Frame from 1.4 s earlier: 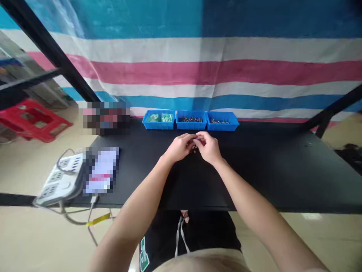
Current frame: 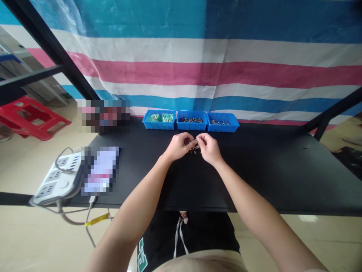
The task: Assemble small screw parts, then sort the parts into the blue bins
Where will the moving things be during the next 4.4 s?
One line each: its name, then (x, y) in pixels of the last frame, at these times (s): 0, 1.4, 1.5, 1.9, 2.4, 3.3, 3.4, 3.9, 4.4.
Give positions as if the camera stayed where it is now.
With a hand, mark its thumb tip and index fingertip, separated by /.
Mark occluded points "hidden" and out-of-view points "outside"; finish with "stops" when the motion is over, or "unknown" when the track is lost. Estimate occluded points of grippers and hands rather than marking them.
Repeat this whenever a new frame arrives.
left hand: (196, 142)/(194, 143) (184, 136)/(185, 136) (184, 136)/(185, 135) (190, 141)/(187, 133) (194, 147)/(192, 139) (193, 146)/(196, 142) (193, 145)/(198, 142) (198, 143)/(198, 144) (193, 146)/(194, 146)
right hand: (196, 138)/(196, 140) (181, 123)/(178, 115) (184, 121)/(181, 112) (197, 141)/(193, 133) (194, 156)/(195, 143) (196, 148)/(196, 149) (197, 145)/(198, 146) (200, 138)/(200, 147) (198, 140)/(196, 143)

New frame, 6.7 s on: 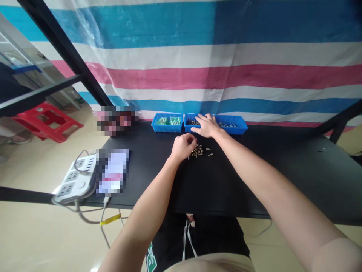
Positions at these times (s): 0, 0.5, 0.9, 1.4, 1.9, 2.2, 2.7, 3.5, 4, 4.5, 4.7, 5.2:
small screw with black washer: hidden hidden hidden hidden (198, 147) (198, 144) (203, 143) (202, 143) (199, 140) hidden hidden hidden
left hand: (195, 140)/(195, 142) (189, 142)/(191, 140) (190, 145)/(194, 144) (192, 146)/(195, 146) (192, 146)/(195, 145) (193, 145)/(197, 142) (206, 148)/(206, 146) (204, 146)/(202, 144) (199, 142)/(199, 141) (197, 141)/(195, 136) (196, 140)/(194, 137) (195, 141)/(194, 139)
right hand: (192, 129)/(195, 118) (201, 146)/(201, 140) (198, 156)/(197, 147) (200, 152)/(195, 147) (201, 151)/(195, 148) (201, 147)/(198, 144) (202, 142)/(202, 139) (205, 142)/(203, 144) (202, 145)/(198, 139) (203, 140)/(200, 131) (203, 133)/(200, 122) (195, 129)/(196, 117)

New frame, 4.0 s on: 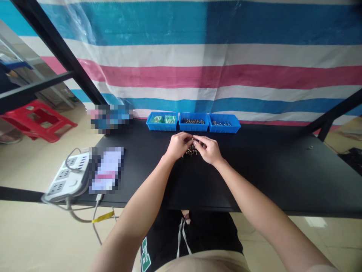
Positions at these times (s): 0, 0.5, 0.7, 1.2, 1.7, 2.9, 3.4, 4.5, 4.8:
left hand: (193, 140)/(193, 139) (191, 139)/(189, 135) (190, 139)/(188, 136) (189, 139)/(188, 138) (189, 141)/(189, 140) (186, 142)/(187, 143) (187, 144)/(191, 144) stops
right hand: (195, 143)/(192, 137) (196, 138)/(194, 129) (197, 131)/(194, 120) (189, 128)/(190, 116) (185, 127)/(186, 117) (190, 155)/(190, 142) (192, 151)/(190, 147) (194, 149)/(190, 149) (194, 149)/(191, 149)

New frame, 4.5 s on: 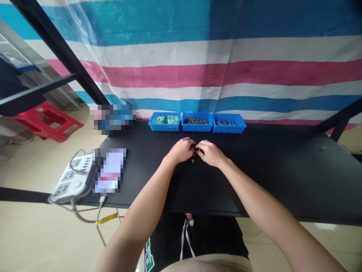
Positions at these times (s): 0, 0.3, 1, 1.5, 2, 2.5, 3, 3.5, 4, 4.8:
small screw with black washer: hidden hidden hidden hidden hidden (197, 148) (197, 147) (198, 146) (196, 139) hidden
left hand: (191, 147)/(197, 147) (192, 147)/(197, 147) (192, 149)/(197, 148) (192, 149)/(196, 149) (192, 149)/(197, 148) (192, 149)/(196, 148) (192, 149)/(197, 149) (194, 148)/(198, 146) (194, 139)/(195, 139) (192, 142)/(192, 137)
right hand: (197, 150)/(194, 150) (198, 150)/(194, 150) (198, 150)/(194, 149) (199, 150)/(194, 149) (198, 149)/(198, 146) (199, 151)/(198, 151) (200, 148)/(199, 151) (201, 144)/(200, 147) (199, 144)/(196, 136) (199, 143)/(196, 129)

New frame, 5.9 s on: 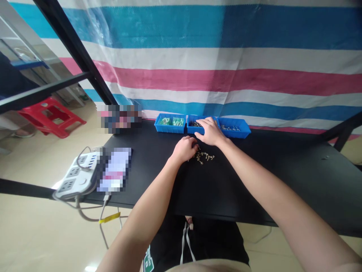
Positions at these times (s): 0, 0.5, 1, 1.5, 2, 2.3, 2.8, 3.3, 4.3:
small screw with black washer: hidden hidden hidden hidden hidden (201, 146) (204, 146) (201, 144) (204, 137)
left hand: (196, 145)/(197, 144) (192, 144)/(197, 143) (195, 148)/(199, 147) (197, 149)/(200, 149) (197, 149)/(200, 149) (196, 146)/(200, 146) (207, 150)/(204, 148) (201, 146)/(201, 147) (200, 144)/(196, 144)
right hand: (196, 133)/(195, 121) (197, 158)/(199, 149) (200, 155)/(199, 150) (203, 152)/(198, 148) (203, 152)/(198, 150) (205, 148)/(199, 146) (206, 144)/(204, 145) (204, 147)/(200, 143) (205, 147)/(203, 135)

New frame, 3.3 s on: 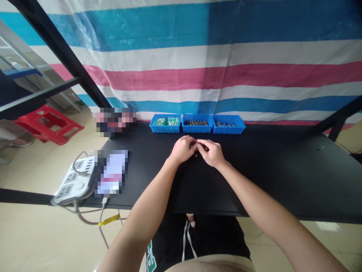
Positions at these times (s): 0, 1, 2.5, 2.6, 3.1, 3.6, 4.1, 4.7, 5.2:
small screw with black washer: (196, 143) (198, 135) hidden hidden hidden hidden hidden hidden hidden
left hand: (196, 144)/(197, 145) (195, 142)/(192, 143) (189, 144)/(192, 142) (188, 144)/(192, 142) (185, 142)/(190, 140) (184, 144)/(184, 145) (186, 144)/(186, 145) (188, 145)/(189, 146) (190, 144)/(190, 145)
right hand: (199, 145)/(195, 142) (200, 145)/(197, 133) (197, 152)/(197, 144) (196, 154)/(198, 146) (187, 161)/(188, 141) (195, 157)/(197, 145) (198, 153)/(197, 151) (199, 152)/(198, 151) (197, 149)/(198, 149)

